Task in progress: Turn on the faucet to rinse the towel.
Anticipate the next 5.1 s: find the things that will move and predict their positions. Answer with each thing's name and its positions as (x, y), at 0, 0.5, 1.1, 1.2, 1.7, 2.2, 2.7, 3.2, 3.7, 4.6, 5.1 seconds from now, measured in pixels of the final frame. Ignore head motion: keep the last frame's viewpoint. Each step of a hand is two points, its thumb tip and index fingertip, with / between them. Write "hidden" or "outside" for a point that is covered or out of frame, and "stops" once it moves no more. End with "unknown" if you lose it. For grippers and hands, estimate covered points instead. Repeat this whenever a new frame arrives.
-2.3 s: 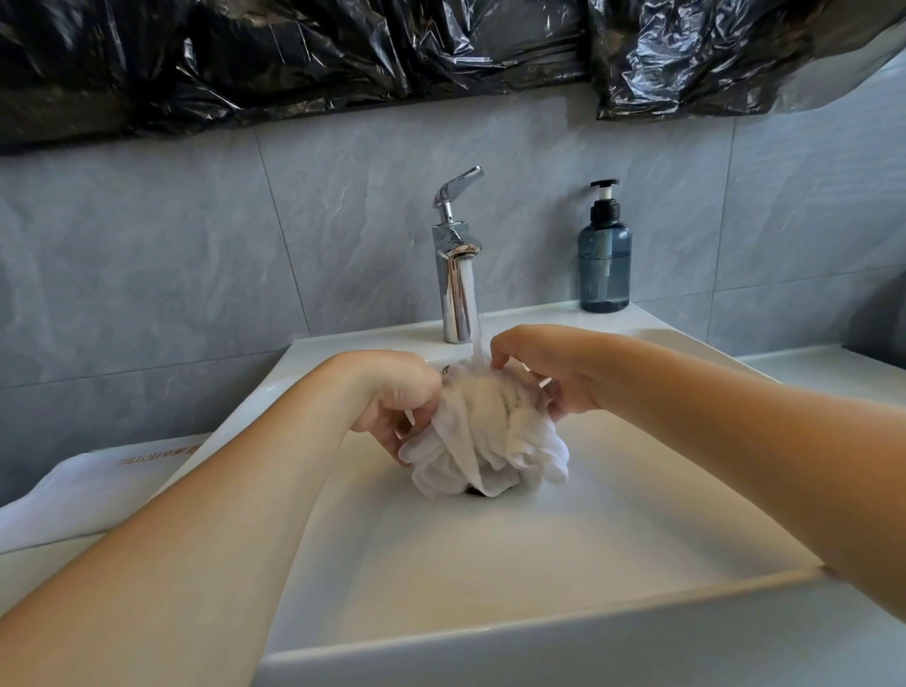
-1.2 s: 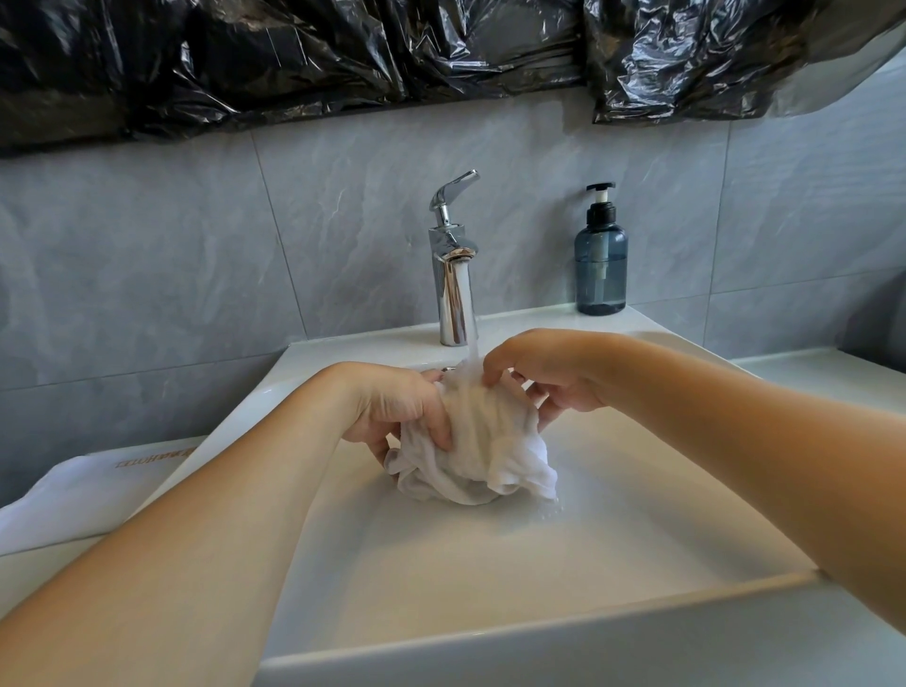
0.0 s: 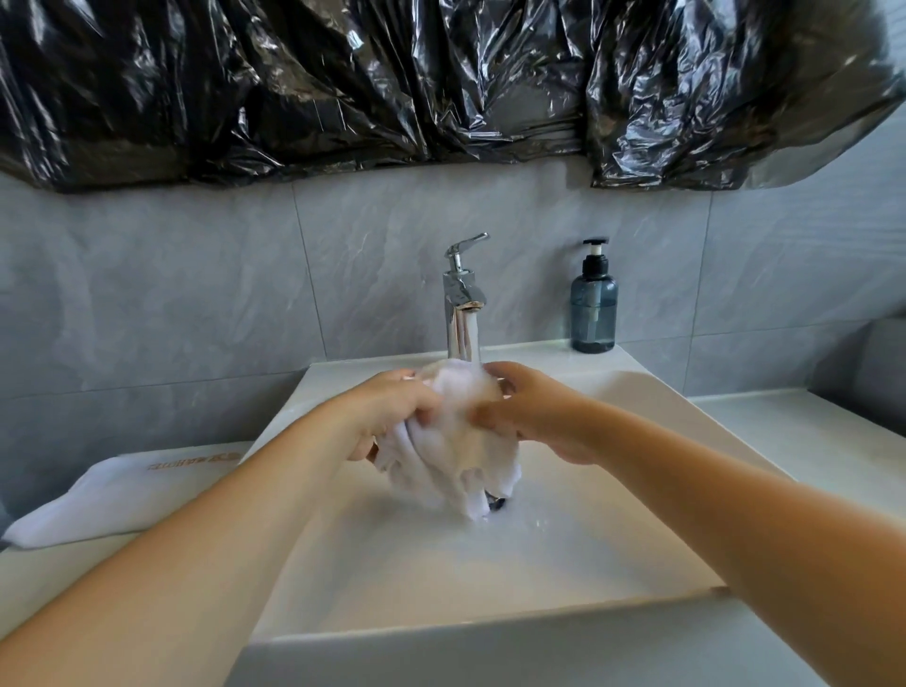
wet white towel: (453, 439) (443, 424) (428, 468) (431, 473) (432, 480) (431, 480) (436, 480) (435, 480) (436, 483) stops
left hand: (433, 420)/(435, 404) (425, 387)/(443, 408) (416, 420)/(397, 415) (426, 426)/(432, 407) (440, 416)/(443, 419) (475, 416)/(466, 415) (469, 406)/(436, 422) (473, 408)/(444, 426) (483, 414)/(466, 435) (482, 418)/(483, 426) (487, 424)/(485, 430)
right hand: (465, 413)/(473, 372) (492, 418)/(467, 392) (492, 410)/(466, 403) (499, 408)/(470, 400) (481, 408)/(482, 416) (499, 404)/(493, 410) (506, 399)/(500, 413) (507, 404)/(498, 414) (516, 413)/(506, 428) (501, 434)/(499, 438) (506, 440)/(502, 445)

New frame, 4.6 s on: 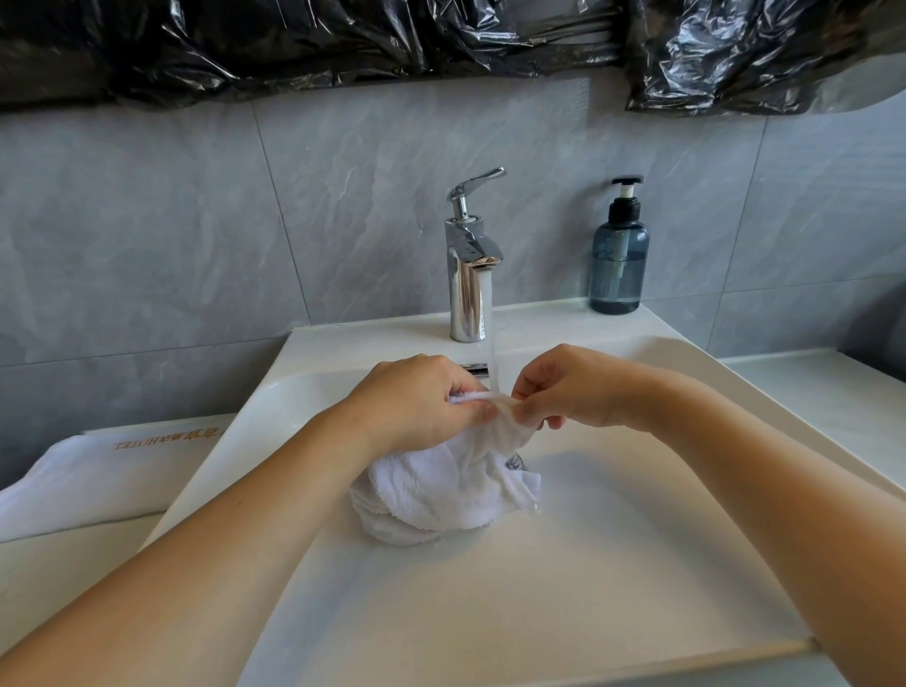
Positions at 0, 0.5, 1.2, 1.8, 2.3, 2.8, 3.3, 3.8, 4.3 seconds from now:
wet white towel: (446, 477) (446, 480) (448, 481) (449, 482) (452, 454) (463, 447) stops
left hand: (497, 398)/(497, 405) (503, 405)/(498, 409) (513, 408)/(501, 414) (510, 411)/(498, 420) (481, 364)/(440, 394) (487, 350)/(470, 385) (485, 348)/(465, 383) stops
right hand: (518, 416)/(516, 420) (524, 422)/(519, 427) (526, 429)/(530, 434) (533, 436)/(539, 436) (520, 347)/(519, 357) (524, 324)/(523, 337) (522, 324)/(520, 338) (522, 332)/(517, 342) (511, 355)/(509, 355)

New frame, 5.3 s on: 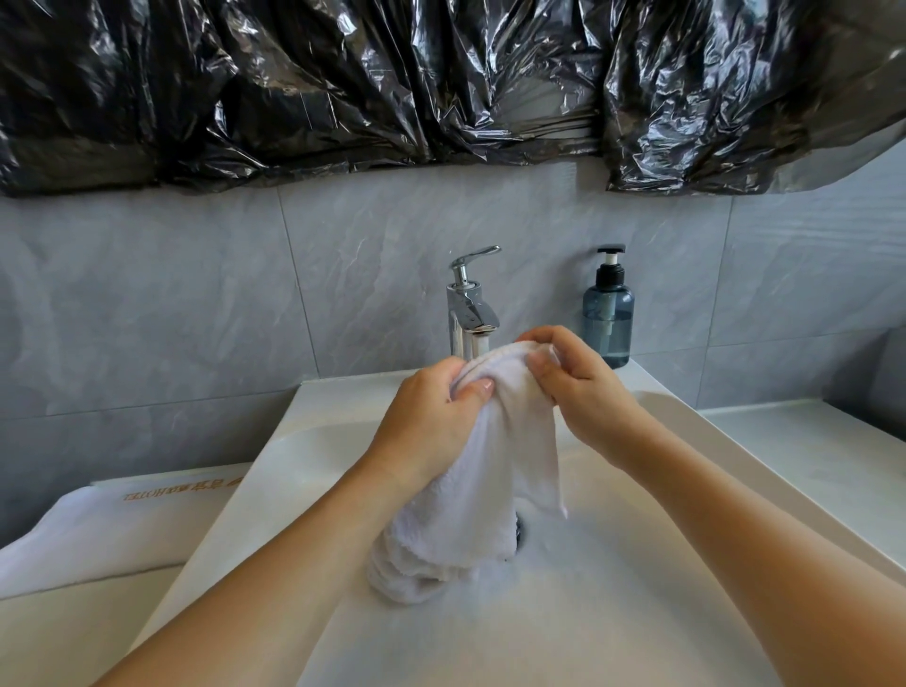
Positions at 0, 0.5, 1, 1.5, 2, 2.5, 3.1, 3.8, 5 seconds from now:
wet white towel: (464, 479) (456, 478) (455, 481) (452, 483) (453, 483) (450, 488) (447, 480) (451, 484) (448, 487)
left hand: (481, 375)/(458, 401) (461, 363)/(444, 367) (463, 366)/(449, 374) (456, 364)/(455, 377) (455, 364)/(458, 381) (491, 438)/(462, 391) (465, 381)/(459, 403) (460, 370)/(454, 399) (469, 407)/(455, 387)
right hand: (525, 355)/(515, 348) (518, 395)/(494, 390) (510, 397)/(492, 369) (508, 386)/(496, 380) (512, 381)/(503, 386) (516, 369)/(504, 374) (499, 395)/(508, 389) (510, 393)/(496, 387) (488, 455)/(488, 385)

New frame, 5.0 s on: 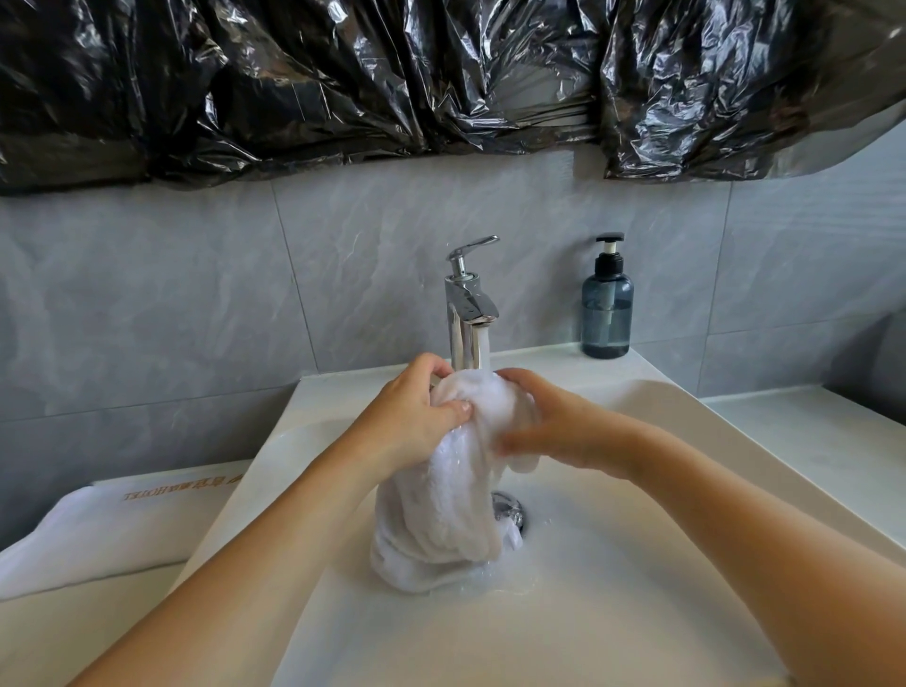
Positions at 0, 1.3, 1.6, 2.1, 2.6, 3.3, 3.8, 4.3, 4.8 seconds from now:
wet white towel: (450, 479) (478, 429) (484, 433) (481, 416) (483, 417) (488, 413) (486, 412) (489, 412) (488, 405)
left hand: (470, 398)/(456, 379) (478, 398)/(475, 364) (468, 409)/(486, 372) (470, 399)/(483, 351) (457, 364)/(465, 362) (463, 373)/(478, 369) (463, 374)/(478, 370) (466, 376)/(475, 366) (464, 396)/(457, 389)
right hand: (489, 446)/(488, 377) (477, 450)/(470, 402) (468, 437)/(460, 395) (507, 395)/(483, 413) (482, 396)/(478, 386) (503, 392)/(492, 390) (505, 393)/(511, 347) (468, 421)/(494, 374) (478, 433)/(501, 365)

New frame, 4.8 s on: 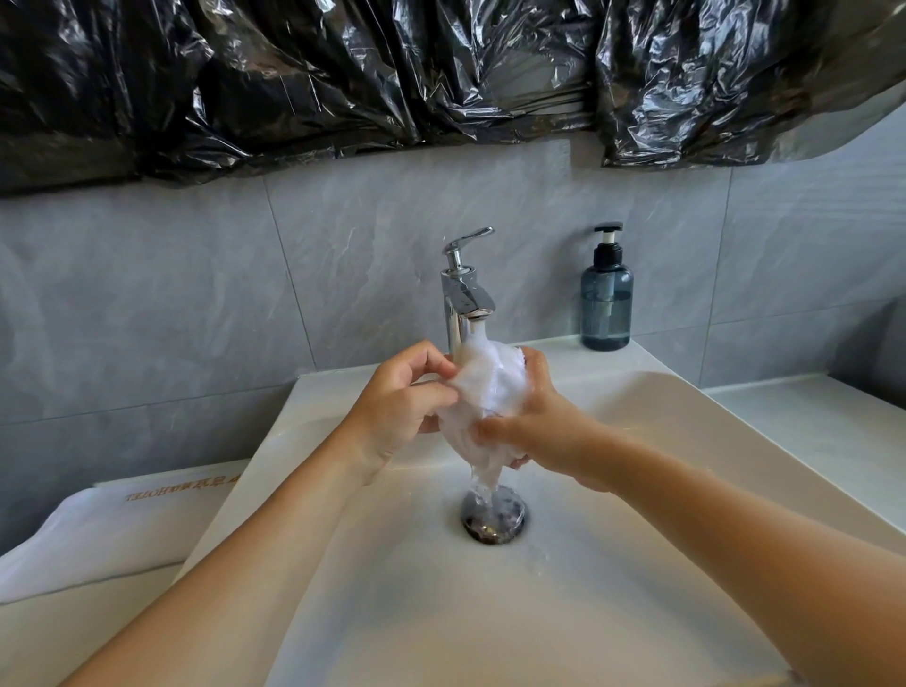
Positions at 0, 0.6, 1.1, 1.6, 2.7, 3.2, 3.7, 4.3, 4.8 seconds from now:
wet white towel: (486, 399) (483, 398) (484, 399) (485, 394) (483, 395) (472, 432) (475, 432) (484, 406) (483, 404)
left hand: (461, 392)/(453, 385) (463, 376)/(458, 378) (464, 375)/(459, 377) (462, 379)/(459, 377) (458, 396)/(447, 396) (431, 417)/(442, 427) (438, 423)/(442, 444) (421, 383)/(444, 385) (405, 343)/(430, 291)
right hand: (477, 428)/(499, 360) (469, 428)/(497, 355) (468, 427)/(499, 351) (468, 424)/(500, 344) (479, 433)/(497, 356) (490, 470)/(479, 390) (506, 452)/(489, 389) (521, 434)/(497, 385) (522, 431)/(502, 383)

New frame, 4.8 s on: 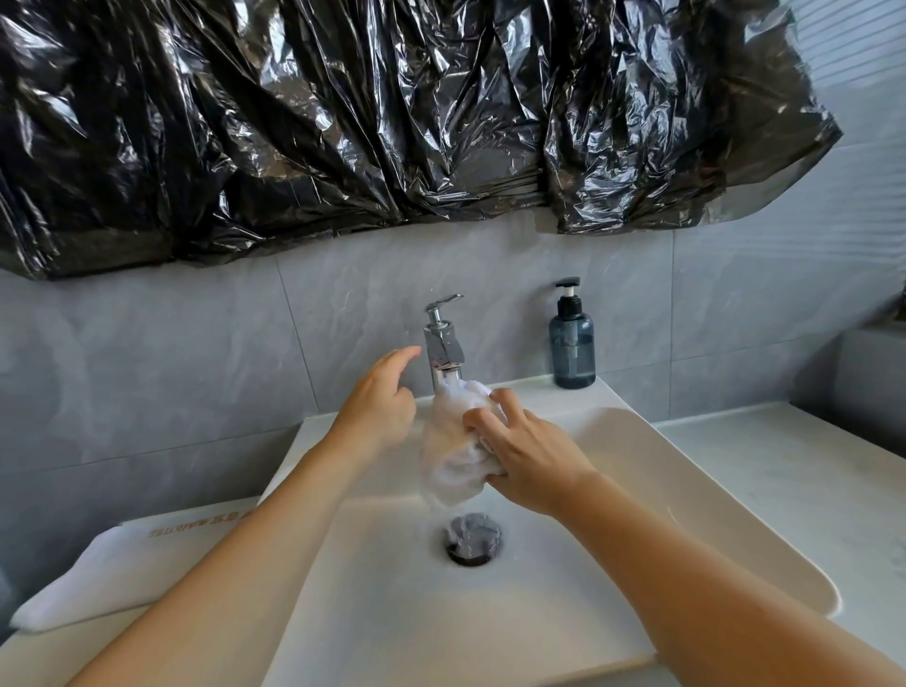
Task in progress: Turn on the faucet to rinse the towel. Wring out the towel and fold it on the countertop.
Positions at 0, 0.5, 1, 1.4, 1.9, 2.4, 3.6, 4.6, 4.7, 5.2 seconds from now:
wet white towel: (457, 442) (456, 438) (467, 452) (537, 537) (575, 533) (504, 518) (495, 399) (400, 573) (378, 601) (396, 631)
left hand: (391, 392)/(412, 346) (406, 345)/(435, 287) (420, 363)/(452, 320) (515, 533)/(509, 500) (519, 465)/(534, 495) (428, 404)/(437, 410) (428, 276)/(431, 280) (286, 550)/(295, 528) (277, 588)/(301, 529) (281, 605)/(291, 610)
right hand: (492, 464)/(472, 423) (495, 465)/(473, 420) (498, 469)/(483, 416) (540, 529)/(535, 486) (577, 451)/(565, 484) (554, 426)/(584, 444) (485, 354)/(507, 346) (339, 452)/(347, 491) (315, 501)/(299, 536) (331, 577)/(321, 575)

